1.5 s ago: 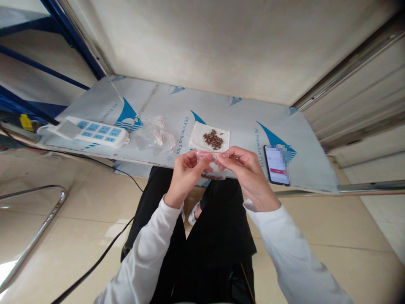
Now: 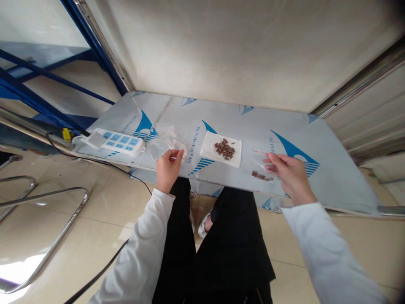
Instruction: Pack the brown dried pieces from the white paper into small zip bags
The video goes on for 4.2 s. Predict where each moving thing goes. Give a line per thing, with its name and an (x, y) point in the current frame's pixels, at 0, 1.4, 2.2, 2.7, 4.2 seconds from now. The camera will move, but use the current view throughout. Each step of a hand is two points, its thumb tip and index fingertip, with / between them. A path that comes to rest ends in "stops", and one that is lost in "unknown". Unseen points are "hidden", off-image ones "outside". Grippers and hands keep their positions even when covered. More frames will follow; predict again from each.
small clear zip bag with red seal: (264, 166) (255, 159) hidden hidden hidden
small clear zip bag with red seal: hidden (203, 180) (206, 177) (220, 167) (212, 168)
left hand: (186, 152)/(184, 154) (211, 182)/(205, 170) (217, 179)/(211, 170) (231, 170)/(223, 164) (223, 169)/(216, 158)
right hand: (266, 153)/(265, 157) (217, 169)/(215, 174) (233, 146)/(228, 145) (218, 156)/(215, 149) (216, 167)/(211, 159)

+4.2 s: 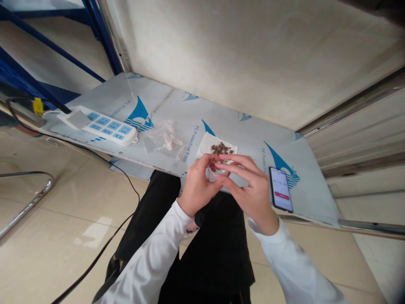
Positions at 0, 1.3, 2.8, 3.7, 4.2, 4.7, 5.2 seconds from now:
small clear zip bag with red seal: (213, 171) (210, 173) (211, 174) (228, 185) (233, 196) (240, 200) (245, 208)
left hand: (225, 174)/(220, 162) (217, 174)/(215, 163) (212, 180)/(211, 163) (217, 173)/(214, 175) (225, 185)/(221, 185) (226, 186)/(221, 187) (232, 193)/(228, 192)
right hand: (223, 171)/(218, 163) (214, 170)/(210, 169) (227, 160)/(226, 156) (232, 182)/(231, 175) (229, 187)/(226, 185) (241, 194)/(238, 188) (238, 200)/(236, 195)

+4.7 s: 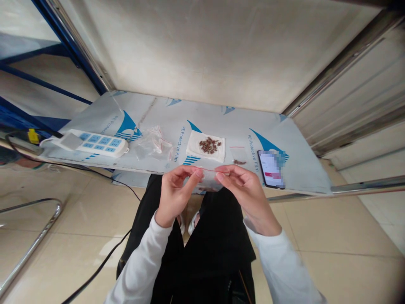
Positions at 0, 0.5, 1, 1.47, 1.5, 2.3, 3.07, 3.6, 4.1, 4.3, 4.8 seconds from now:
small clear zip bag with red seal: (209, 179) (211, 184) (210, 188) (208, 189) (208, 189) (213, 193) (237, 152) stops
small clear zip bag with red seal: hidden hidden hidden hidden hidden hidden (156, 146) (174, 161) (183, 166) (185, 175) (194, 185)
left hand: (202, 172)/(201, 174) (207, 176)/(206, 177) (210, 178)/(208, 181) (220, 187)/(218, 186) (220, 186)/(218, 186) (214, 179)/(225, 191) (156, 147)/(153, 149) (174, 160)/(174, 163) (188, 176)/(188, 177) (177, 168)/(175, 164) (181, 171)/(177, 170)
right hand: (216, 176)/(216, 172) (213, 181)/(212, 177) (216, 186)/(216, 184) (217, 190)/(219, 191) (218, 190)/(219, 190) (219, 185)/(221, 188) (248, 143)/(255, 140) (173, 153)/(171, 155) (193, 164)/(199, 167) (198, 170)/(197, 175) (203, 183)/(198, 182)

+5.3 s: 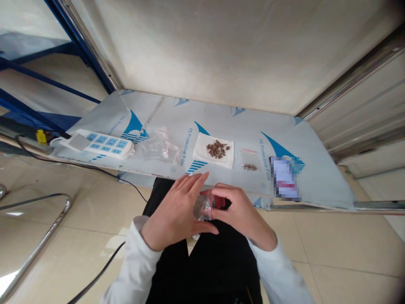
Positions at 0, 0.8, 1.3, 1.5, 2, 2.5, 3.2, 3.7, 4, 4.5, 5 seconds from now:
small clear zip bag with red seal: (204, 205) (196, 197) (195, 191) (202, 183) (204, 184) (196, 184) (197, 181) (203, 180) (203, 181) (197, 179) (199, 178)
left hand: (211, 223)/(208, 179) (210, 200)/(202, 189) (208, 191)/(200, 183) (214, 184)/(207, 174) (216, 185)/(210, 178) (208, 183)/(200, 176) (210, 181)/(202, 173) (214, 183)/(210, 175) (213, 183)/(208, 175) (207, 178)/(199, 173) (209, 179)/(201, 173)
right hand: (203, 212)/(204, 205) (223, 153)/(219, 152) (223, 149)/(223, 147) (211, 175)/(211, 172) (210, 178)/(204, 175) (220, 158)/(216, 157) (222, 152)/(222, 151) (206, 180)/(206, 178) (207, 182)/(203, 182) (215, 157)/(213, 155) (213, 162)/(213, 158)

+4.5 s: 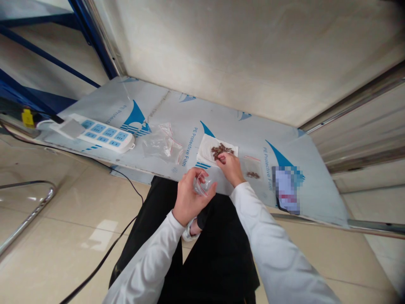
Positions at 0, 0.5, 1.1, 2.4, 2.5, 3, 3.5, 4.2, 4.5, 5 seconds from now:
small clear zip bag with red seal: (203, 184) (205, 183) (216, 203) (221, 214) (224, 217) (219, 221) (227, 216) (258, 168) stops
small clear zip bag with red seal: hidden hidden hidden hidden hidden hidden hidden hidden (164, 153) (202, 178)
left hand: (214, 184)/(205, 177) (215, 185)/(207, 177) (222, 202)/(217, 184) (222, 195)/(217, 201) (220, 192)/(218, 201) (219, 192)/(218, 200) (232, 205)/(227, 205) (172, 151)/(167, 147) (168, 153)/(167, 153) (203, 192)/(200, 194)
right hand: (219, 161)/(217, 158) (223, 168)/(223, 164) (229, 199)/(226, 199) (230, 201)/(227, 204) (230, 201)/(228, 205) (226, 197)/(221, 201) (236, 210)/(227, 209) (269, 158)/(270, 157) (265, 163)/(269, 158) (211, 181)/(206, 180)

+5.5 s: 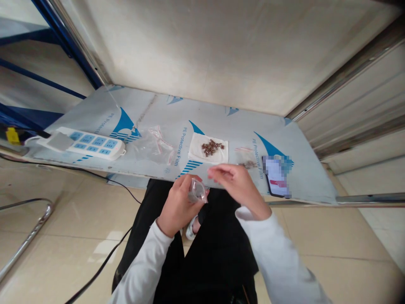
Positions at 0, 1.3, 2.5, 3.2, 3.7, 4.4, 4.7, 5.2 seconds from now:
small clear zip bag with red seal: (197, 191) (202, 169) (195, 173) (193, 171) (198, 172) (210, 184) (212, 192) (219, 199)
left hand: (203, 193)/(200, 183) (212, 172)/(203, 163) (207, 173)/(198, 165) (204, 172)/(195, 165) (210, 177)/(202, 168) (204, 173)/(204, 175) (208, 179)/(208, 182) (218, 188)/(217, 189)
right hand: (212, 170)/(208, 171) (218, 148)/(219, 146) (214, 155)/(212, 152) (215, 150)/(212, 148) (203, 176)/(199, 167) (218, 180)/(217, 162) (216, 183)/(217, 186) (222, 192)/(223, 194)

